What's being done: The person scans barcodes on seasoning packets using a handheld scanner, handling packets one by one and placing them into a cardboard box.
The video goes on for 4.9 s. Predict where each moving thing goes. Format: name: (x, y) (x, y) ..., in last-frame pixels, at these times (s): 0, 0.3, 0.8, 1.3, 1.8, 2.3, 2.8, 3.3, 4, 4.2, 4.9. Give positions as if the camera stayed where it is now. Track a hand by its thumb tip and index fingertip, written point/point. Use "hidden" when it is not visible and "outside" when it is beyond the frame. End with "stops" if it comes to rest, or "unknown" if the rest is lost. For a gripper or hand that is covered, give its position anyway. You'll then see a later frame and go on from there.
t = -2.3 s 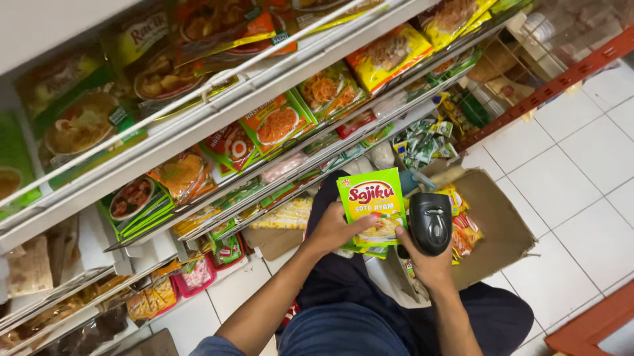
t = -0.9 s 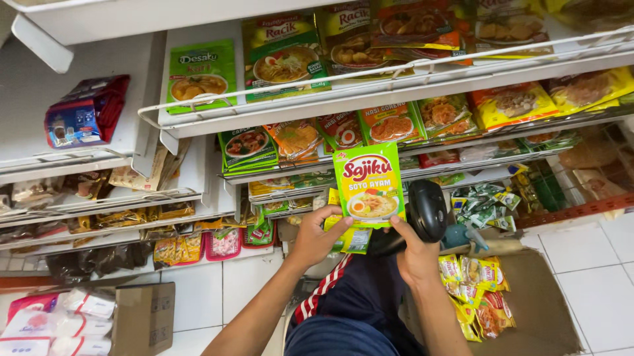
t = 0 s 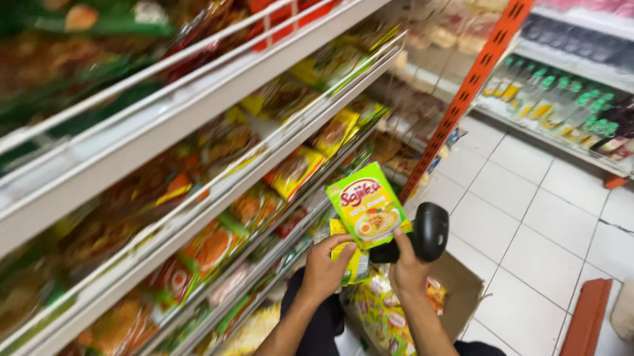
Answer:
black handheld barcode scanner: (428, 232) (450, 153) (417, 110) (402, 111) (429, 170) (399, 240) (394, 254) (401, 243) (434, 125) (422, 73) (384, 53)
green Sajiku soto ayam seasoning packet: (369, 206) (403, 126) (380, 102) (372, 101) (368, 106) (368, 106) (368, 106) (368, 106) hidden hidden hidden
yellow-green Racik seasoning packet: (349, 257) (363, 204) (366, 163) (369, 162) (380, 182) (354, 225) (347, 211) (326, 220) (363, 101) (355, 70) (333, 63)
white and green checkered cloth: hidden hidden hidden hidden hidden hidden (333, 256) (340, 280) (277, 190) (276, 176) (277, 181)
left hand: (352, 245)/(352, 240) (362, 206)/(357, 160) (361, 167)/(348, 127) (363, 171)/(351, 129) (369, 189)/(363, 153) (345, 213)/(320, 182) (334, 237)/(319, 217) (330, 244)/(342, 238) (348, 172)/(320, 122) (350, 145)/(320, 94) (349, 149)/(322, 97)
right hand: (397, 231)/(414, 216) (420, 153)/(442, 141) (392, 111)/(398, 116) (377, 112)/(384, 115) (403, 170)/(412, 165) (375, 253)/(384, 229) (372, 244)/(384, 236) (367, 245)/(379, 231) (395, 132)/(415, 120) (385, 85)/(399, 72) (353, 64)/(376, 55)

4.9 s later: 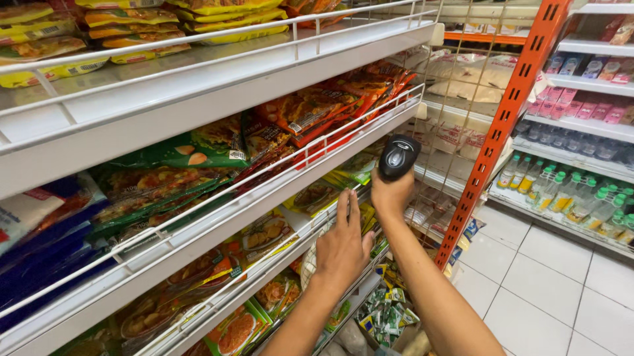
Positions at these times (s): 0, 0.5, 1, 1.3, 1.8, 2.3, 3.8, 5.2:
black handheld barcode scanner: (398, 158) (427, 202) outside outside outside outside outside outside
white and green checkered cloth: (311, 262) (336, 266) outside outside outside outside outside outside
left hand: (373, 235)/(349, 193) (396, 245)/(386, 203) outside outside outside outside outside outside
right hand: (374, 166)/(392, 159) (400, 208)/(407, 204) outside outside outside outside outside outside

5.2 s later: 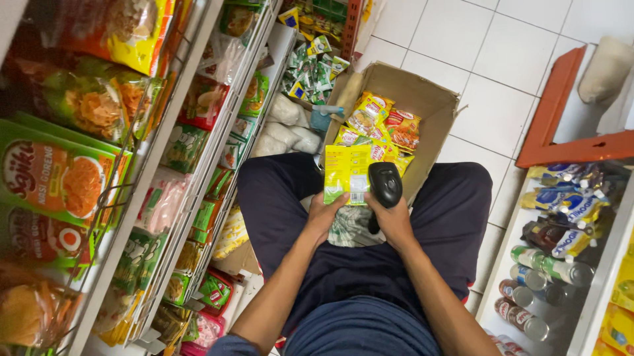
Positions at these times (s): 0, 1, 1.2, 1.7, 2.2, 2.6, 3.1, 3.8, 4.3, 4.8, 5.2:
black handheld barcode scanner: (384, 185) (381, 198) (389, 183) (344, 171) (303, 174) (264, 112) outside outside outside outside outside
yellow-green Racik seasoning packet: (348, 175) (336, 177) (348, 186) (285, 212) (221, 230) (41, 214) outside outside outside outside outside
white and green checkered cloth: (352, 227) (306, 193) (314, 207) (285, 252) (250, 269) (163, 253) (57, 209) (80, 67) outside outside (242, 65)
left hand: (347, 195)/(349, 189) (345, 205)/(343, 188) (360, 249)/(349, 209) (277, 218)/(277, 215) (228, 237)/(227, 234) (156, 230)/(129, 221) (46, 156)/outside outside outside outside (224, 5)/outside
right hand: (365, 197)/(371, 187) (353, 211)/(362, 200) (370, 204)/(363, 174) (338, 193)/(327, 170) (286, 211)/(283, 181) (224, 154)/(230, 118) (145, 50)/outside outside outside outside outside

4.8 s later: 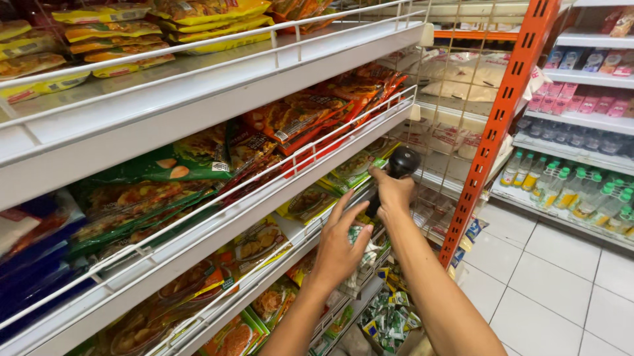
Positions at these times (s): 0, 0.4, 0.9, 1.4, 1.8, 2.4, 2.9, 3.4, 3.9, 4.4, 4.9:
black handheld barcode scanner: (401, 164) (433, 241) outside outside outside outside outside outside outside outside outside
yellow-green Racik seasoning packet: (357, 168) (366, 181) stops
white and green checkered cloth: (363, 255) (396, 298) outside outside outside outside outside outside stops
left hand: (370, 228)/(366, 202) (400, 276)/(402, 261) outside outside outside outside outside outside outside outside outside
right hand: (372, 168)/(382, 171) (410, 248)/(416, 241) outside outside outside outside outside outside outside outside outside

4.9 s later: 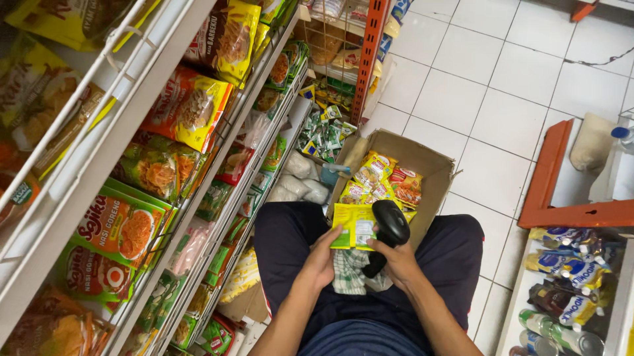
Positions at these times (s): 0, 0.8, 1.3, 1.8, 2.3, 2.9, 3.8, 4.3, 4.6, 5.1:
black handheld barcode scanner: (390, 224) (399, 208) (369, 238) (384, 233) (400, 208) (355, 162) outside outside outside outside
yellow-green Racik seasoning packet: (354, 226) (343, 204) (320, 192) (332, 198) (352, 201) (264, 161) outside outside outside outside
white and green checkered cloth: (355, 272) (355, 272) (355, 272) (355, 272) (317, 237) (282, 220) (192, 110) (204, 120) (207, 120) (215, 116)
left hand: (341, 227)/(351, 223) (338, 216)/(339, 197) (334, 216)/(320, 192) (341, 226)/(333, 204) (337, 227)/(332, 210) (260, 182)/(261, 167) (207, 76)/(136, 8) (199, 11)/outside (205, 12)/outside (216, 10)/outside
right hand: (370, 243)/(377, 228) (374, 226)/(382, 208) (358, 256)/(365, 255) (358, 245)/(369, 229) (378, 223)/(366, 207) (320, 182)/(331, 160) outside outside outside outside

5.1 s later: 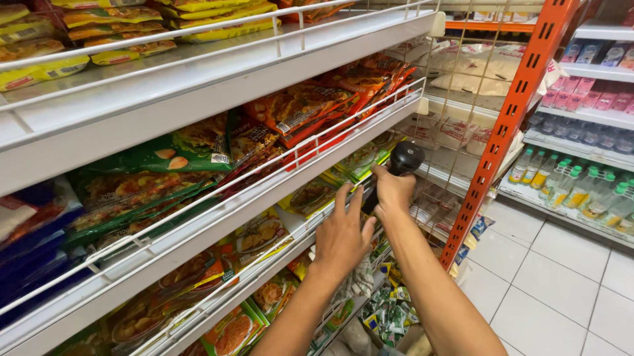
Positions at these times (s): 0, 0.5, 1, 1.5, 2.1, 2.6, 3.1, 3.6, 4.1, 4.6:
black handheld barcode scanner: (405, 159) (445, 251) outside outside outside outside outside outside outside outside
white and green checkered cloth: (357, 277) (409, 280) outside outside outside outside outside outside stops
left hand: (374, 221)/(357, 188) (422, 275)/(421, 263) outside outside outside outside outside outside outside outside
right hand: (374, 165)/(383, 164) (421, 261)/(423, 253) outside outside outside outside outside outside outside outside

